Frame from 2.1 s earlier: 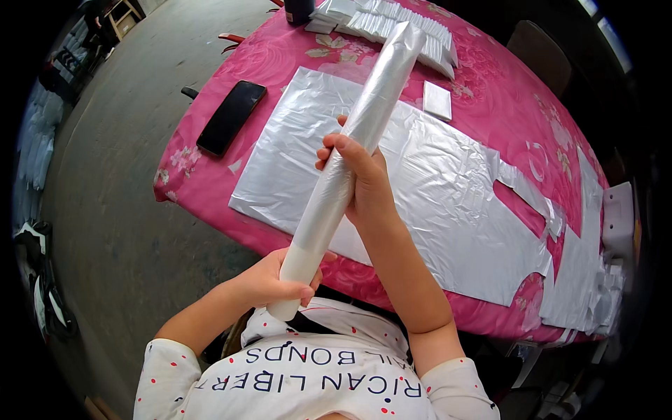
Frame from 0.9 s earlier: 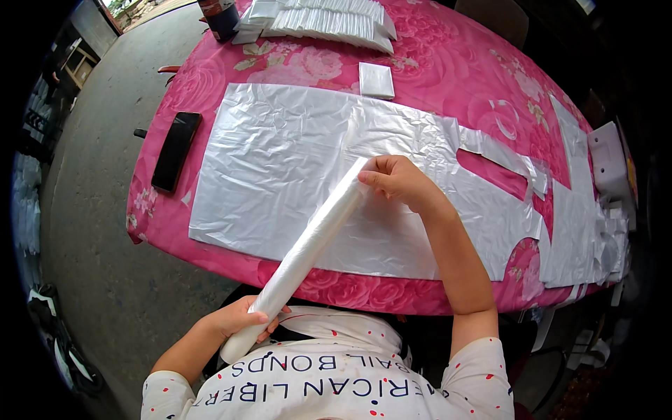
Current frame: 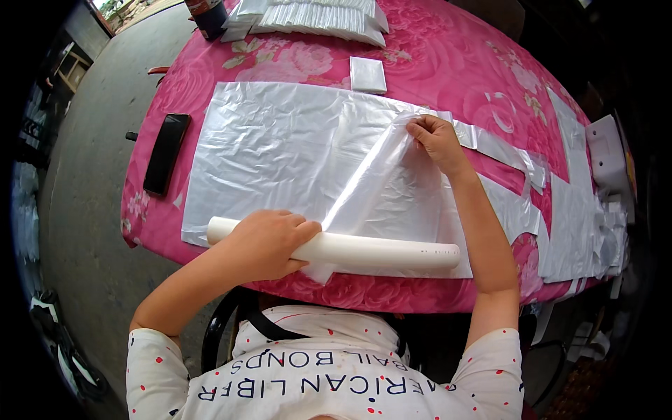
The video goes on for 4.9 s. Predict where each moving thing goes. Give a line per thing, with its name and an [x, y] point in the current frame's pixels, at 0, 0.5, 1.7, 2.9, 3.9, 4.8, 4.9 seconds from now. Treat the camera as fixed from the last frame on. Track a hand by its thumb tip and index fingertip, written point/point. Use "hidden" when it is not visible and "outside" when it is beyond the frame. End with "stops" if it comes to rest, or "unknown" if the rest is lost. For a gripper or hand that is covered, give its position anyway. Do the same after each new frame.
white plastic tube: [334, 249] [353, 228] [362, 216] [374, 142] stops
translucent plastic bag: [362, 189] [363, 173] [350, 195] [354, 195] [356, 196] [344, 207] [346, 207]
left hand: [302, 265]/[313, 234] [330, 304]/[349, 258] [336, 302]/[363, 282] [336, 255]/[332, 209] [335, 231]/[350, 208] [340, 226]/[324, 178] [346, 229]/[332, 180]
right hand: [407, 126]/[406, 129] [408, 107]/[404, 109] [369, 230]/[356, 205] [367, 229]/[365, 225] [375, 215]/[364, 194] [358, 212]/[368, 226] [358, 212]/[368, 226]

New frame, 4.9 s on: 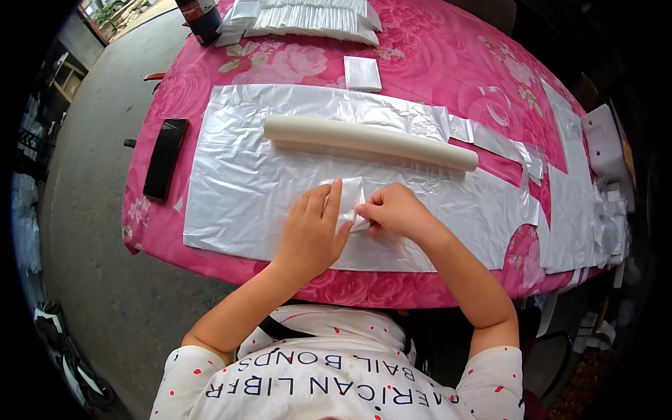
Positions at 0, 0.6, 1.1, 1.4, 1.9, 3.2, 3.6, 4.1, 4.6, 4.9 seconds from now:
white plastic tube: [372, 140] [372, 140] [372, 140] [372, 140] [372, 140] [403, 202] [437, 213] [437, 214] [443, 214] [424, 218]
translucent plastic bag: [348, 205] [354, 208] [339, 199] [268, 277] [315, 204] [380, 71] stops
translucent plastic bag: hidden hidden hidden hidden hidden hidden [404, 185] [398, 186] [364, 195] [346, 191]
left hand: [348, 227]/[333, 178] [375, 247]/[349, 182] [308, 287]/[314, 267] [271, 300]/[278, 294] [285, 288]/[280, 262] [402, 267]/[412, 214] [436, 284]/[440, 242] [437, 286]/[445, 244] [324, 207]/[324, 191] [239, 189]/[244, 169]
right hand: [359, 209]/[370, 223] [369, 224]/[382, 217] [319, 219]/[322, 177] [252, 303]/[245, 264] [333, 193]/[336, 188] [437, 252]/[443, 219] [536, 227]/[539, 217] [523, 235]/[526, 237] [404, 309]/[420, 282] [407, 313]/[422, 306]

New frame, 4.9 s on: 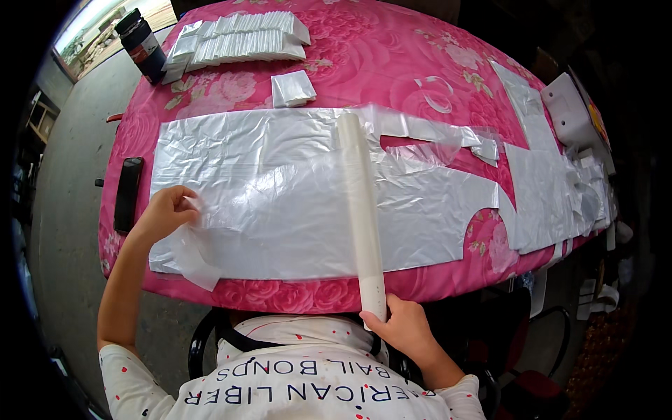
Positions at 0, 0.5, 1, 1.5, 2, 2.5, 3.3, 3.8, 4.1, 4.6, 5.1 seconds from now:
white plastic tube: [363, 218] [370, 224] [364, 224] [367, 224] [375, 232] [346, 236] stops
translucent plastic bag: [294, 205] [295, 192] [295, 192] [301, 186] [304, 182] [295, 180] [290, 194] [314, 194] [307, 194] [290, 164] [297, 166]
left hand: [189, 216]/[192, 198] [348, 225]/[351, 188] unknown
right hand: [362, 315]/[380, 306] [364, 319]/[375, 314] [361, 179]/[374, 192] [472, 118]/[462, 107] [488, 104]/[480, 100] [479, 114]/[471, 107] [448, 110]/[445, 95] [404, 148]/[412, 93] [491, 112]/[455, 101] [452, 97]/[410, 85] [434, 110]/[425, 103]

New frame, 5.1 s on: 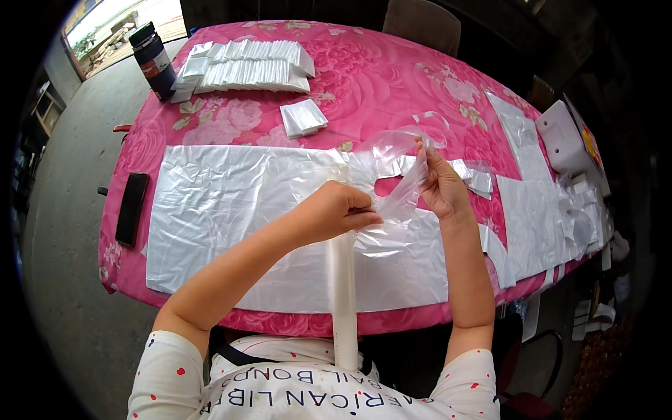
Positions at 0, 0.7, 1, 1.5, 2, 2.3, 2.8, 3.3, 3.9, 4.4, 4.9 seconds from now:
white plastic tube: [341, 268] [341, 268] [324, 274] [319, 282] [323, 280] [325, 278] [334, 278] [208, 304] [155, 262] [136, 262] [178, 228]
translucent plastic bag: [299, 199] [280, 229] [256, 234] [245, 236] [252, 231] [248, 217] [253, 225] [230, 254] [173, 211] [167, 210] [205, 193]
left hand: [375, 222]/[357, 222] [195, 251]/[204, 245] [162, 261]/[168, 256] [178, 247]/[172, 225] [165, 249]/[174, 234] [292, 154]/[309, 162] [307, 161]/[318, 173] [148, 233]/[162, 228] [183, 322]/[166, 300] [184, 344]/[211, 318] [229, 322]/[222, 305]
right hand: [430, 149]/[422, 142] [406, 233]/[420, 206] [341, 293]/[340, 260] [340, 291]/[337, 260] [341, 291]/[337, 262] [338, 291]/[334, 260] [353, 308]/[348, 272] [207, 353]/[182, 322] [164, 268]/[151, 243] [157, 221]/[164, 214] [204, 274]/[212, 249]

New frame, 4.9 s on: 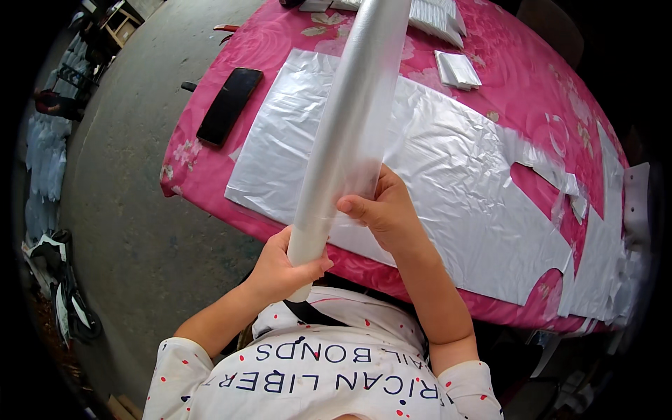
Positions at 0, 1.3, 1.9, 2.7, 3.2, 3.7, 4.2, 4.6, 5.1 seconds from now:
white plastic tube: [341, 131] [339, 186] [335, 168] [330, 213] [324, 213] [326, 211] [327, 223] [329, 235] [300, 279]
translucent plastic bag: [355, 105] [357, 150] [354, 133] [353, 179] [348, 179] [348, 179] [350, 194] [355, 205] [460, 164]
left hand: [329, 263]/[324, 241] [308, 234]/[324, 242] [312, 233]/[316, 232] [301, 262]/[303, 264] [298, 264]/[297, 266] [300, 267]/[298, 270] [295, 277]/[300, 280] [296, 282]/[304, 283] [263, 308]/[274, 303]
right hand: [334, 200]/[341, 172] [335, 261]/[343, 238] [490, 217]/[516, 194] [556, 195]/[575, 188] [560, 184]/[560, 188] [593, 218]/[587, 218] [465, 145]/[459, 137] [394, 149]/[399, 157] [513, 122]/[512, 128]

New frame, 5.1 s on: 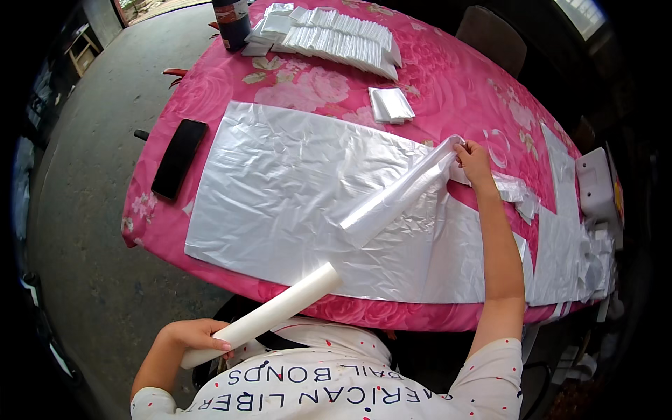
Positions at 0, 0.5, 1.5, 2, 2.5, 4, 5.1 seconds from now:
white plastic tube: [262, 317] [340, 243] [428, 184] [351, 236] [360, 160] stops
translucent plastic bag: [401, 191] [358, 194] [341, 217] [337, 216] [335, 232] [342, 204] [339, 244]
left hand: [234, 348]/[243, 341] [334, 283]/[341, 246] [335, 333]/[352, 289] [328, 319]/[352, 288] [315, 317]/[337, 298] [333, 265]/[337, 225] [319, 263]/[327, 240]
right hand: [450, 144]/[449, 150] [385, 140]/[384, 142] [421, 207]/[426, 179] [365, 248]/[353, 222] [363, 214]/[345, 195] [355, 239]/[360, 211] [358, 257]/[352, 248]

